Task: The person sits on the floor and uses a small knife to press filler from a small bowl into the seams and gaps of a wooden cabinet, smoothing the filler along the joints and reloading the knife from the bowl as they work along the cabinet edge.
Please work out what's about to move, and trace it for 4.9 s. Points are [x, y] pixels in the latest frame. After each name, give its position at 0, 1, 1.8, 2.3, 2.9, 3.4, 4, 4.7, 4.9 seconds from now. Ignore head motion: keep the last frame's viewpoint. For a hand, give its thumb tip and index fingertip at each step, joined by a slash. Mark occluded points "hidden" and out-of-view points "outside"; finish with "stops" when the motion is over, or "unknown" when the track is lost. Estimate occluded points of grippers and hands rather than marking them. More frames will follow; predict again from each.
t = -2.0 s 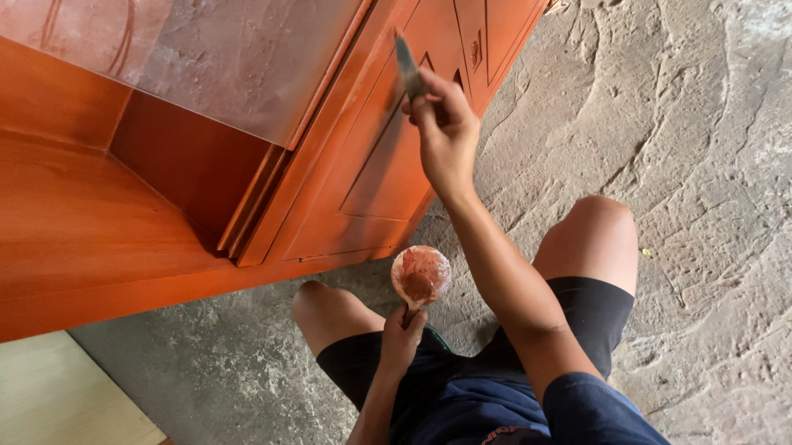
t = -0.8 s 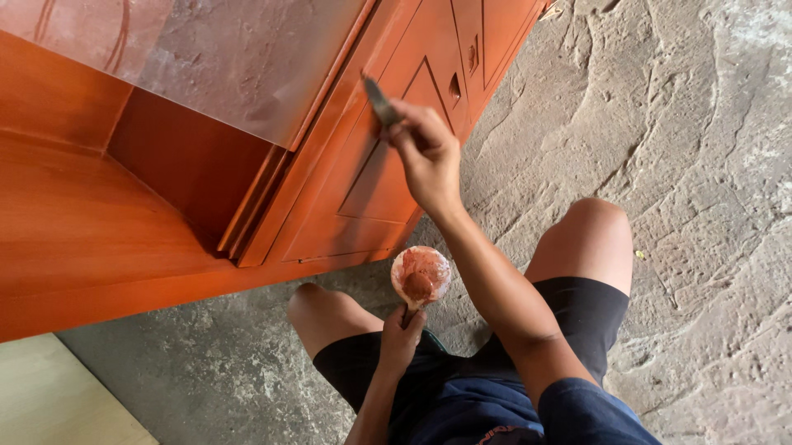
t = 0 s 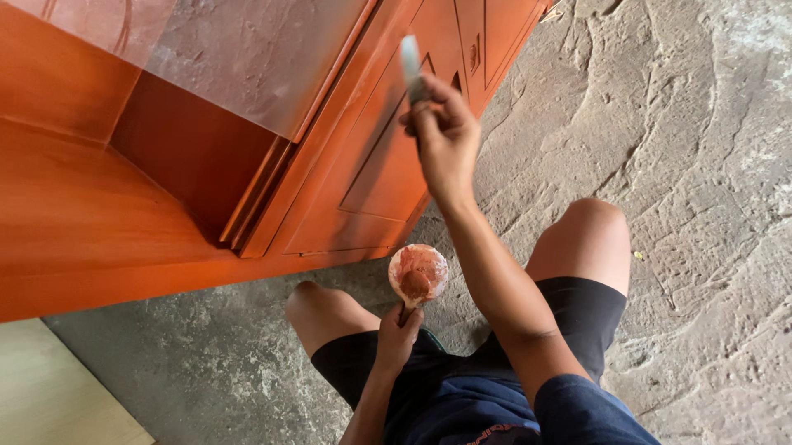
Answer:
small knife with black handle: [416, 89] [380, 147] [408, 187] [520, 234] [537, 215] [544, 209] [516, 230] [502, 248] [467, 216]
round paddle-shaped dish with orange filler: [417, 274] [418, 277] [438, 255] [455, 233] [446, 201] [479, 175] [466, 183] [468, 183] [475, 180]
left hand: [421, 311]/[419, 316] [422, 314]/[421, 317] [443, 287]/[440, 292] [445, 266]/[442, 275] [437, 247]/[430, 252] [464, 221]/[462, 222] [447, 232]/[449, 237] [451, 229]/[450, 239] [459, 219]/[460, 228]
right hand: [420, 106]/[424, 78] [387, 159]/[380, 136] [412, 197]/[408, 183] [518, 247]/[527, 228] [535, 223]/[538, 205] [552, 221]/[547, 207] [523, 243]/[511, 224] [509, 250]/[501, 232] [472, 228]/[473, 217]

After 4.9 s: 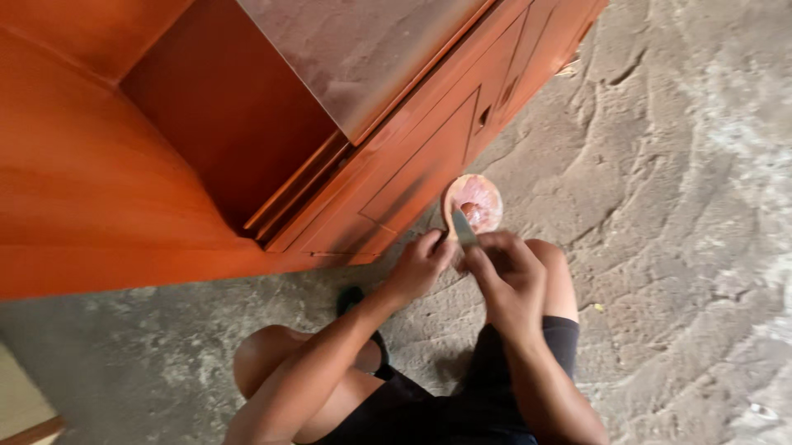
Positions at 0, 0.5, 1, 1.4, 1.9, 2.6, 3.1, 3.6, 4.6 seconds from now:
small knife with black handle: [469, 244] [394, 193] [385, 189] [382, 186] [381, 187] [378, 184] [390, 179] [390, 178] [369, 199]
round paddle-shaped dish with orange filler: [474, 208] [466, 217] [463, 219] [464, 220] [466, 223] [465, 217] [465, 212] [459, 212] [459, 216]
left hand: [452, 242]/[449, 250] [439, 259]/[446, 265] [440, 258]/[443, 265] [442, 256]/[445, 264] [443, 259]/[445, 264] [442, 253]/[445, 259] [444, 251]/[444, 256] [439, 249]/[440, 254] [438, 252]/[438, 258]
right hand: [472, 256]/[474, 245] [397, 203]/[404, 181] [386, 200]/[395, 173] [379, 199]/[391, 166] [378, 201]/[387, 174] [370, 204]/[381, 178] [380, 202]/[391, 175] [385, 198]/[393, 172] [366, 216]/[374, 186]

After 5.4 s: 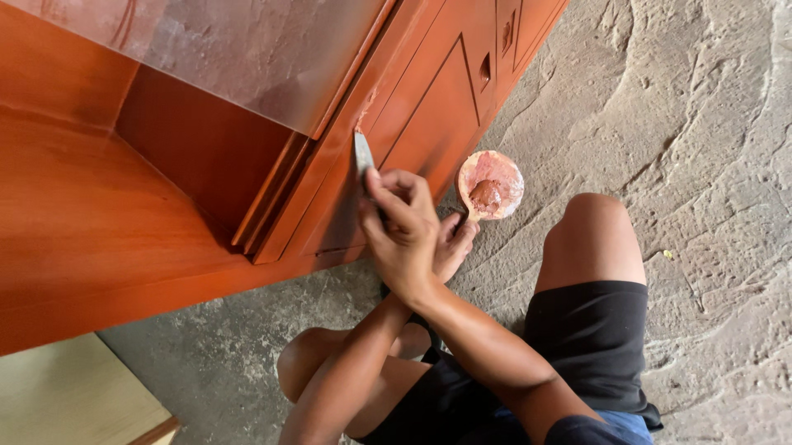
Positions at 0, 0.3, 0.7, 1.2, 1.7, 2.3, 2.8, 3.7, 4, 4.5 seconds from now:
small knife with black handle: [369, 179] [362, 182] [358, 185] [351, 189] [369, 191] [368, 187] [367, 186] [395, 160] [397, 154] [402, 147]
right hand: [362, 203]/[367, 176] [361, 202]/[365, 177] [356, 213]/[360, 180] [347, 219]/[359, 184] [366, 209]/[376, 176] [368, 204]/[371, 179] [370, 206]/[376, 179] [395, 185]/[395, 153] [392, 176]/[393, 150] [401, 171]/[401, 141]

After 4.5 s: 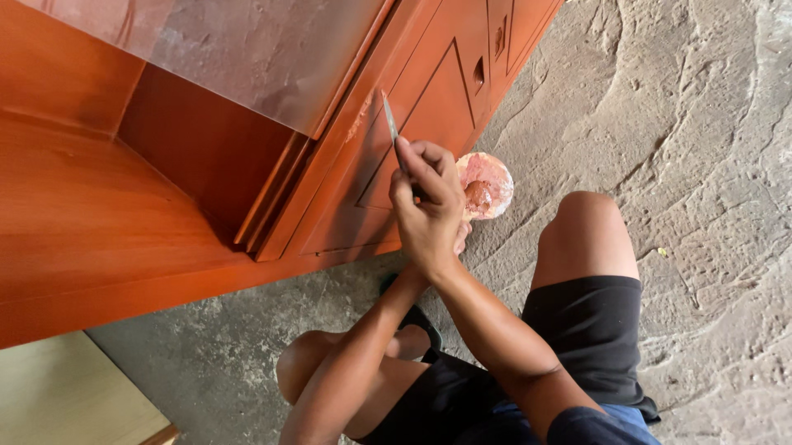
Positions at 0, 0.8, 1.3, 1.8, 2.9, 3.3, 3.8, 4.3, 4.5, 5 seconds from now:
small knife with black handle: [398, 148] [366, 190] [343, 200] [361, 195] [349, 199] [362, 194] [364, 197] [366, 193] [359, 191] [358, 196]
right hand: [398, 173]/[398, 143] [364, 207]/[363, 185] [339, 226]/[343, 197] [362, 214]/[364, 190] [347, 221]/[351, 194] [362, 211]/[365, 187] [367, 215]/[368, 192] [362, 210]/[368, 188] [360, 210]/[364, 185] [358, 217]/[359, 188]

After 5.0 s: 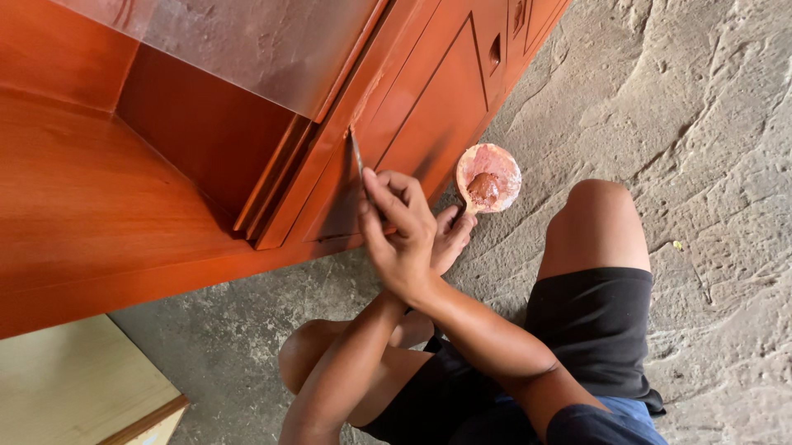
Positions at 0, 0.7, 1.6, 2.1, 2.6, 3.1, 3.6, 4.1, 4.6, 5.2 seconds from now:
small knife with black handle: [364, 180] [392, 134] [402, 130] [401, 130] [395, 131] [364, 174] [420, 109] [422, 90] [420, 96] [414, 94]
left hand: [473, 218]/[474, 222] [467, 219]/[467, 224] [466, 216]/[464, 217] [469, 212]/[465, 215] [467, 209]/[464, 213] [466, 219]/[464, 226] [458, 221]/[459, 212] [467, 218]/[462, 229] stops
right hand: [364, 203]/[366, 173] [394, 155]/[395, 119] [398, 151]/[401, 123] [402, 154]/[402, 128] [397, 157]/[398, 125] [370, 197]/[369, 169] [426, 122]/[426, 98] [429, 105]/[425, 83] [426, 104]/[422, 82] [420, 104]/[417, 81]

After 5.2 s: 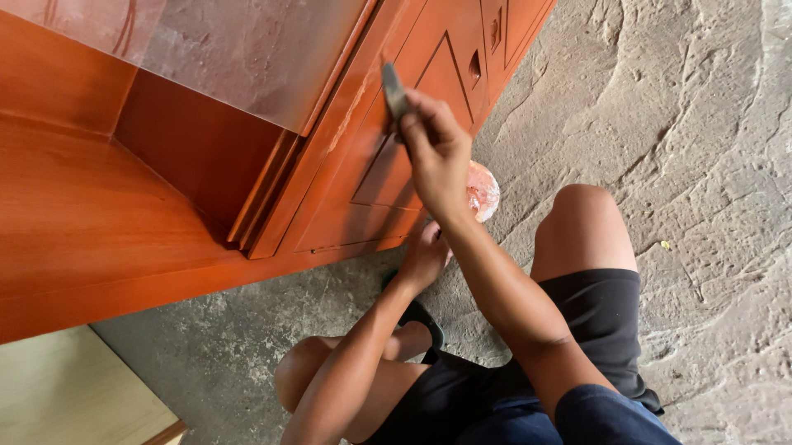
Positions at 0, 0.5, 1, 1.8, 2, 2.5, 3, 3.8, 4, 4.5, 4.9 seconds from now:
small knife with black handle: [400, 109] [389, 131] [391, 124] [370, 169] [378, 155] [371, 167] [397, 113] [371, 158] [377, 147] [381, 142] [383, 135]
left hand: [457, 223]/[455, 241] [452, 234]/[449, 223] [454, 228]/[452, 230] [454, 232]/[452, 228] [455, 233]/[455, 229] [453, 231]/[450, 221] [454, 222]/[454, 239] [450, 233]/[453, 229] [446, 233]/[450, 225] [452, 223]/[455, 220] [453, 221]/[448, 236]
right hand: [405, 118]/[402, 97] [396, 137]/[391, 117] [398, 134]/[393, 112] [379, 174]/[372, 158] [384, 168]/[379, 150] [379, 177]/[372, 161] [405, 124]/[401, 104] [379, 163]/[373, 149] [383, 159]/[378, 143] [394, 150]/[388, 133] [392, 144]/[387, 127]

